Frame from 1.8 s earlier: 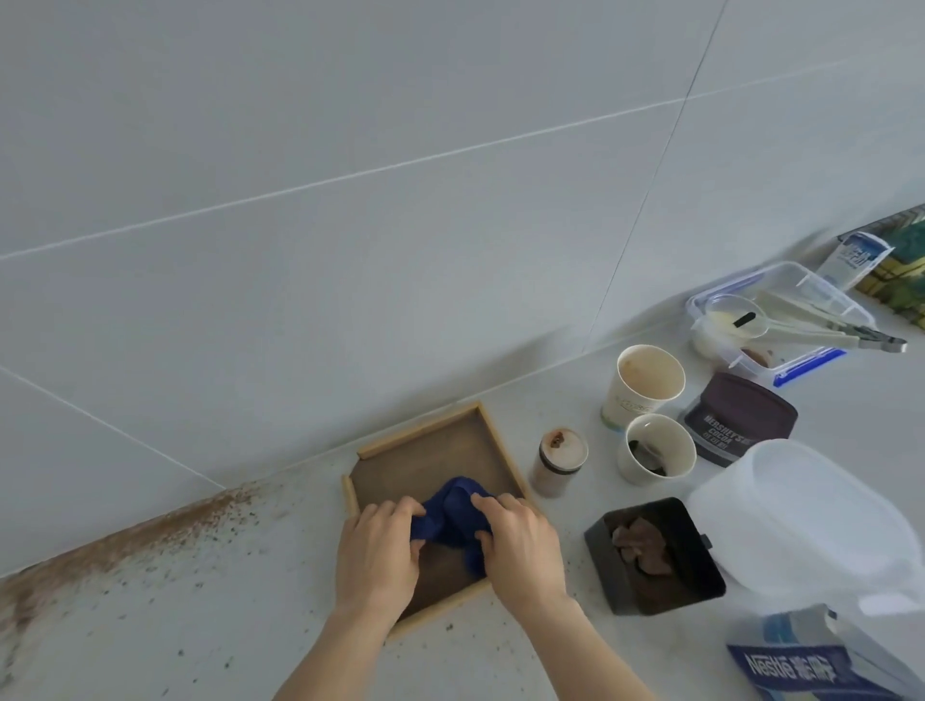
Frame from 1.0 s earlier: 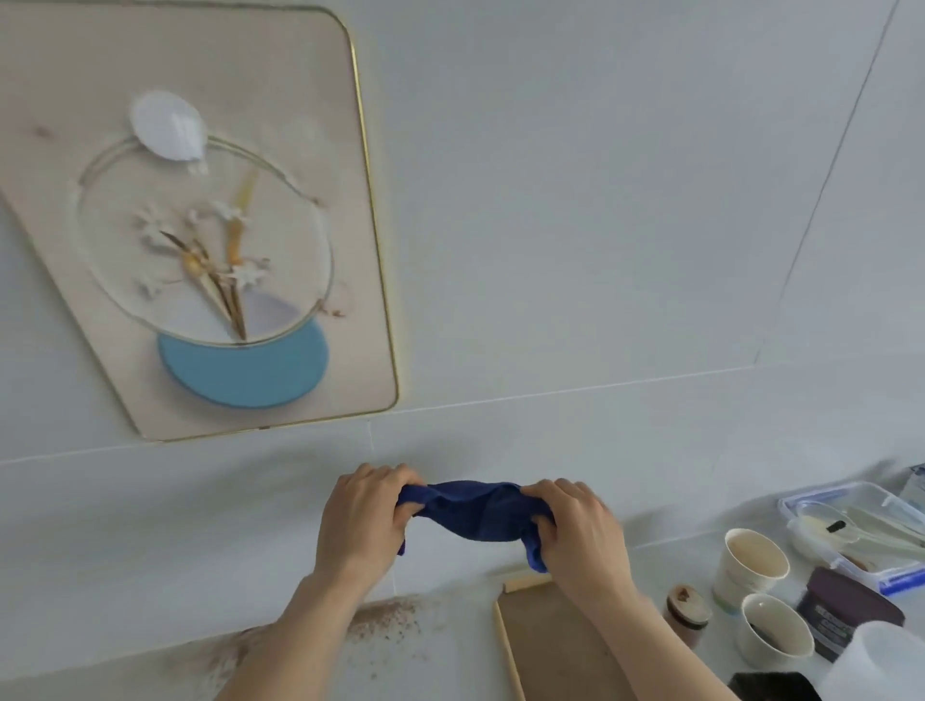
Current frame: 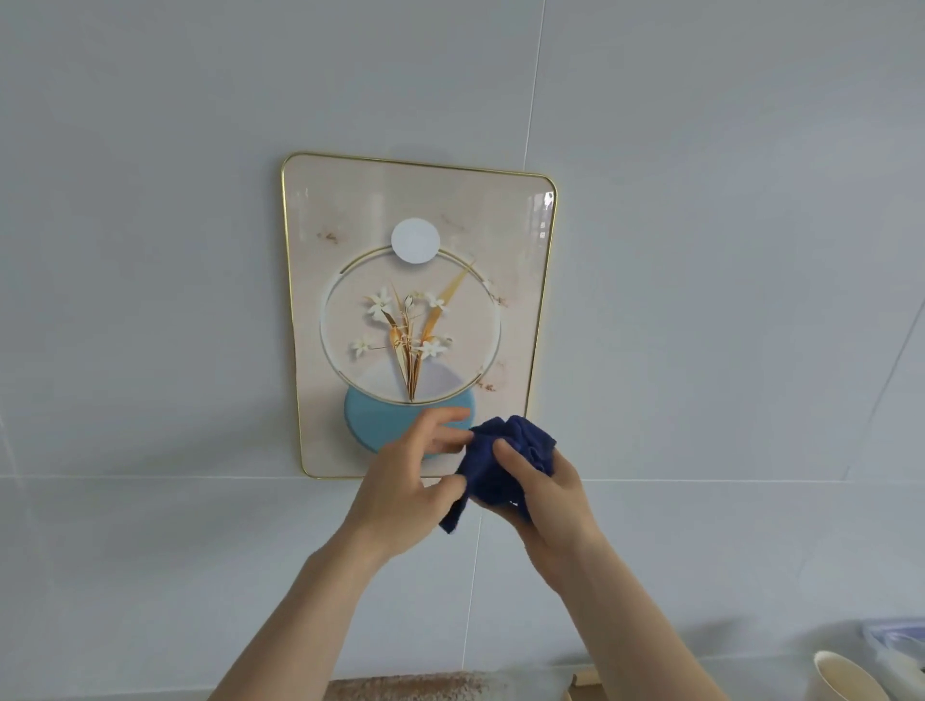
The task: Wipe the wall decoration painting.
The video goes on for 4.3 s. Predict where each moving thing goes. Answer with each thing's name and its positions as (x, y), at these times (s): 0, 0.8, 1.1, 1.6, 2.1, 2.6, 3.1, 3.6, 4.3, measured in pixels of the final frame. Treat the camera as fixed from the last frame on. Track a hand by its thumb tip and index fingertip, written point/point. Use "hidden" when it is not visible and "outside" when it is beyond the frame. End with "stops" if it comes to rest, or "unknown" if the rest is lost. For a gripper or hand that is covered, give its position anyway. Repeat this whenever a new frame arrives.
dark blue rag: (500, 463) (475, 371) (489, 357) (490, 394) (492, 435) (492, 281) (485, 281) (494, 276) (493, 338)
left hand: (461, 471)/(471, 415) (435, 347)/(432, 300) (436, 349)/(433, 303) (435, 349)/(433, 303) (441, 353)/(435, 305) (441, 303)/(434, 251) (444, 308)/(430, 257) stops
right hand: (498, 449)/(495, 433) (477, 397)/(469, 366) (505, 373)/(493, 346) (510, 415)/(487, 395) (512, 453)/(481, 423) (491, 304)/(494, 263) (489, 302)/(486, 278) (504, 291)/(501, 272) (512, 344)/(498, 339)

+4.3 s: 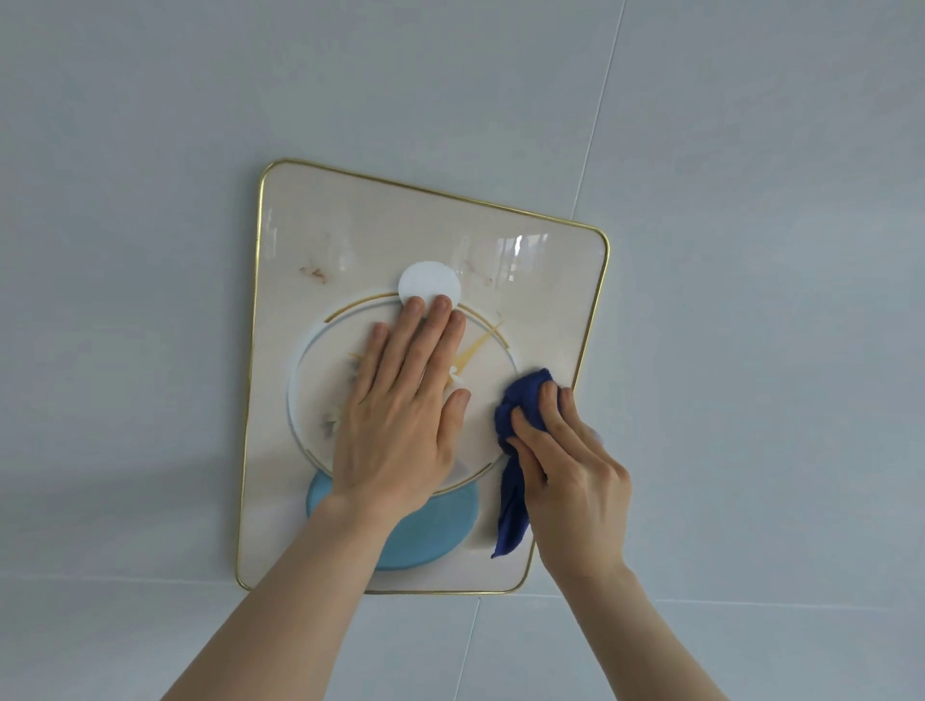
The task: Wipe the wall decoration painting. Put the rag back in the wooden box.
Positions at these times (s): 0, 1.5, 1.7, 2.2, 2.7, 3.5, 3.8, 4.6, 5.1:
dark blue rag: (519, 426) (475, 312) (469, 365) (443, 378) (320, 286) (374, 258) (365, 318) (337, 535) (509, 616)
left hand: (454, 382)/(446, 312) (449, 372)/(412, 284) (448, 373)/(411, 282) (351, 363)/(247, 234) (338, 403)/(254, 253) (335, 402)/(252, 254) (334, 402)/(250, 252) (305, 548)/(299, 456) (444, 564)/(457, 558)
right hand: (537, 430)/(519, 421) (489, 336)/(473, 322) (490, 378)/(466, 373) (454, 363)/(441, 331) (333, 301)/(312, 292) (382, 250)/(367, 232) (372, 326)/(360, 313) (368, 442)/(356, 436) (636, 573)/(621, 575)

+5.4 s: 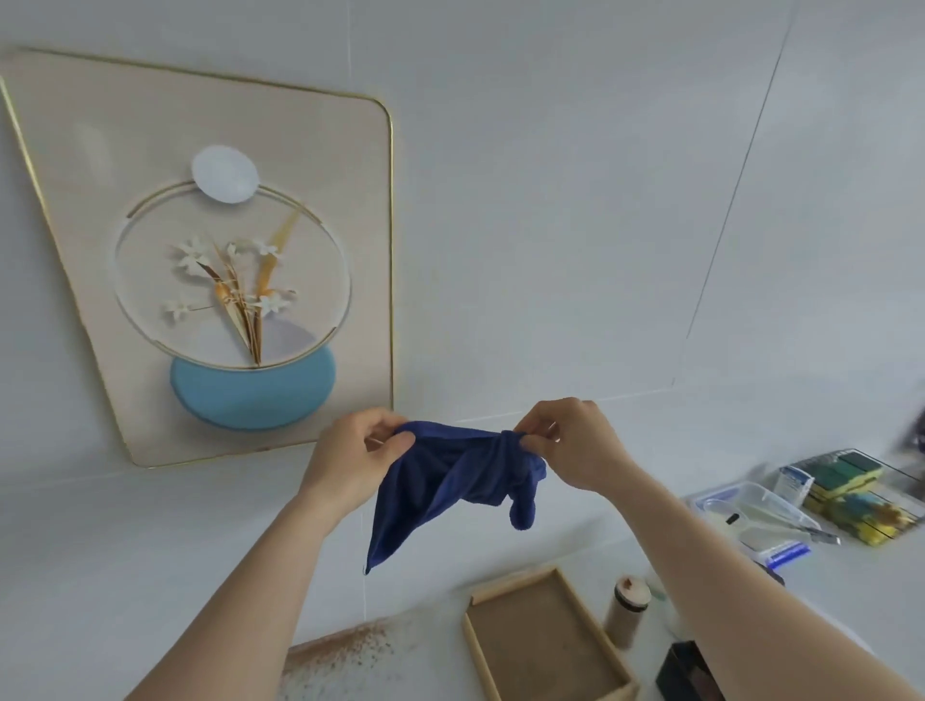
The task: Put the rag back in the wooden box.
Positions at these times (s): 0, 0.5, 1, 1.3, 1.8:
dark blue rag: (451, 468) (546, 560) (558, 624) (553, 633) (545, 635)
left hand: (406, 437)/(417, 433) (517, 539)/(523, 536) (521, 617)/(530, 601) (545, 679)/(534, 634) (540, 677)/(525, 613)
right hand: (533, 444)/(519, 444) (604, 543)/(590, 545) (594, 613)/(582, 608) (579, 663)/(572, 620) (552, 656)/(564, 612)

